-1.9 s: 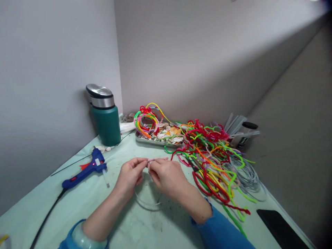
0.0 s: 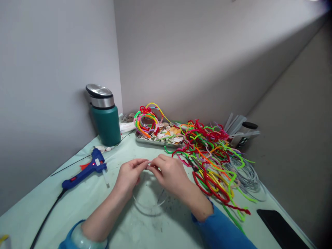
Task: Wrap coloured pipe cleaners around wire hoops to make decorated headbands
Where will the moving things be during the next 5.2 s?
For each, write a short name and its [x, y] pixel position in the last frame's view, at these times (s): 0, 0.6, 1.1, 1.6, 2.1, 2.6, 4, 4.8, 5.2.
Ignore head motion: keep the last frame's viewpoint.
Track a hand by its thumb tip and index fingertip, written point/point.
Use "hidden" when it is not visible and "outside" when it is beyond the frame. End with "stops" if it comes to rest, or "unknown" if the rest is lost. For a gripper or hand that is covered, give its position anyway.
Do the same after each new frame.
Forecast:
grey wire headband with pink pipe cleaner wrap: [146, 207] [147, 205] [146, 208] [147, 205] [146, 204] [148, 209] [150, 208] [152, 214] [152, 212]
left hand: [151, 161]/[150, 162] [150, 160]/[152, 163] [151, 163]/[151, 168] [150, 160]/[149, 166] [151, 161]/[150, 166] [153, 166]/[155, 172] [155, 166]/[153, 164] [154, 166]/[156, 167] [155, 166]/[154, 170]

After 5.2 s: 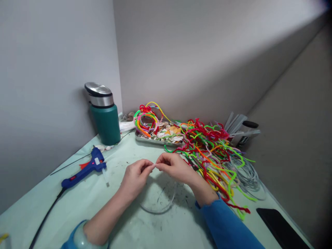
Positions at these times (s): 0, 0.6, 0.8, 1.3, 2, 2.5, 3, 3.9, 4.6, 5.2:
grey wire headband with pink pipe cleaner wrap: [151, 212] [153, 212] [152, 216] [153, 218] [154, 217] [154, 223] [151, 205] [146, 208] [145, 216] [150, 226]
left hand: [154, 165]/[154, 169] [154, 169]/[155, 170] [153, 169]/[154, 170] [153, 169]/[155, 168] [153, 169]/[156, 168] [151, 171]/[156, 170] [153, 164]/[153, 166] [155, 163]/[151, 170] [157, 166]/[155, 173] [162, 176]/[161, 184]
right hand: [156, 166]/[158, 168] [157, 166]/[158, 169] [156, 166]/[157, 169] [157, 166]/[157, 170] [158, 166]/[158, 170] [159, 166]/[158, 170] [161, 160]/[160, 167] [155, 169]/[153, 170] [172, 153]/[172, 155] [185, 153]/[184, 152]

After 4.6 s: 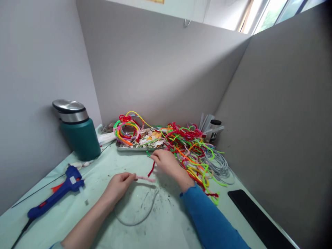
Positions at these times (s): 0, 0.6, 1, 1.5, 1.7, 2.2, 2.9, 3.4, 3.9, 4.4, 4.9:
grey wire headband with pink pipe cleaner wrap: [127, 224] [132, 232] [131, 234] [134, 233] stops
green pipe cleaner: [149, 154] [154, 155] [174, 136] [150, 142] [131, 156] [137, 159] [124, 153] [129, 157] [139, 168] [139, 166] [134, 174]
left hand: [138, 173]/[137, 180] [143, 181]/[144, 189] [144, 182]/[146, 188] [142, 177]/[144, 171] [141, 174]/[142, 168] [130, 166]/[134, 169] [123, 163]/[126, 163] [127, 164]/[130, 167] [138, 173]/[142, 177] [137, 173]/[142, 176] [137, 171]/[139, 177]
right hand: [152, 157]/[153, 159] [166, 155]/[165, 155] [174, 138]/[175, 140] [151, 148]/[152, 151] [136, 161]/[138, 163] [140, 159]/[139, 163] [134, 182]/[134, 185] [133, 171]/[133, 174] [142, 156]/[140, 160] [142, 157]/[143, 158] [135, 164]/[136, 166]

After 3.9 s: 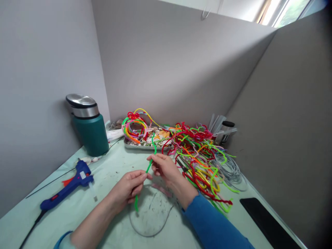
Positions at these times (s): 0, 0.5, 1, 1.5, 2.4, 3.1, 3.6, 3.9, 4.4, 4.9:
green pipe cleaner: [148, 167] [149, 166] [143, 174] [143, 172] [144, 167] [143, 169] [148, 171] [145, 171] [143, 187] [130, 201]
left hand: [147, 173]/[152, 177] [146, 173]/[151, 177] [147, 171]/[148, 177] [147, 172]/[149, 176] [146, 170]/[146, 174] [144, 167]/[142, 174] [148, 175]/[149, 181] [147, 173]/[147, 178] [151, 180]/[149, 185] [151, 179]/[150, 185]
right hand: [152, 155]/[149, 159] [152, 156]/[152, 158] [145, 163]/[145, 165] [146, 162]/[148, 166] [148, 159]/[148, 163] [145, 166]/[144, 169] [148, 161]/[148, 165] [146, 164]/[148, 169] [150, 160]/[149, 164] [148, 161]/[148, 164]

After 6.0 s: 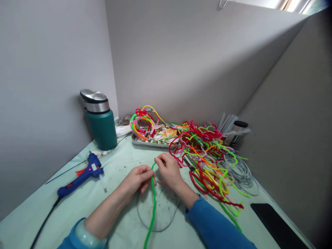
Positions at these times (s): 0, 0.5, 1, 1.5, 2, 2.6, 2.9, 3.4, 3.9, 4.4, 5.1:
green pipe cleaner: [155, 204] [144, 198] [152, 166] [168, 154] [147, 144] [156, 146] [152, 146] [161, 145] [162, 137] [165, 140] [159, 152]
left hand: [157, 171]/[153, 178] [162, 182]/[161, 185] [154, 167]/[155, 172] [155, 169]/[158, 177] [152, 168]/[155, 174] [150, 164]/[153, 171] [152, 167]/[153, 171] [152, 167]/[151, 171] [149, 162]/[153, 170] [155, 168]/[153, 173] [158, 173]/[156, 185]
right hand: [157, 158]/[158, 164] [167, 149]/[170, 154] [153, 159]/[153, 165] [170, 147]/[171, 152] [158, 155]/[157, 157] [157, 158]/[158, 162] [155, 161]/[156, 165] [155, 158]/[157, 163] [157, 157]/[159, 161] stops

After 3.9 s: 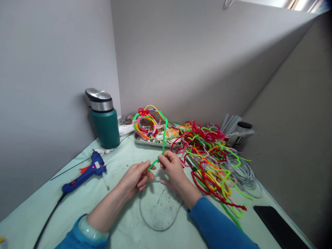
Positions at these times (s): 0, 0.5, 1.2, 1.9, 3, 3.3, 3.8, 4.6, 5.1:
green pipe cleaner: [164, 137] [168, 140] [162, 152] [152, 164] [155, 168] [166, 168] [169, 167] [174, 160] [178, 156]
left hand: [152, 162]/[155, 169] [157, 168]/[155, 173] [161, 172]/[159, 184] [145, 155]/[148, 157] [143, 154]/[145, 155] [147, 157]/[149, 157] [146, 157]/[151, 159] [151, 167]/[153, 168] [148, 168]/[153, 167]
right hand: [160, 156]/[162, 161] [160, 155]/[161, 161] [161, 155]/[161, 159] [164, 170]/[165, 172] [167, 167]/[165, 165] [150, 166]/[149, 169] [156, 162]/[154, 168] [162, 158]/[160, 162] [163, 157]/[160, 158]

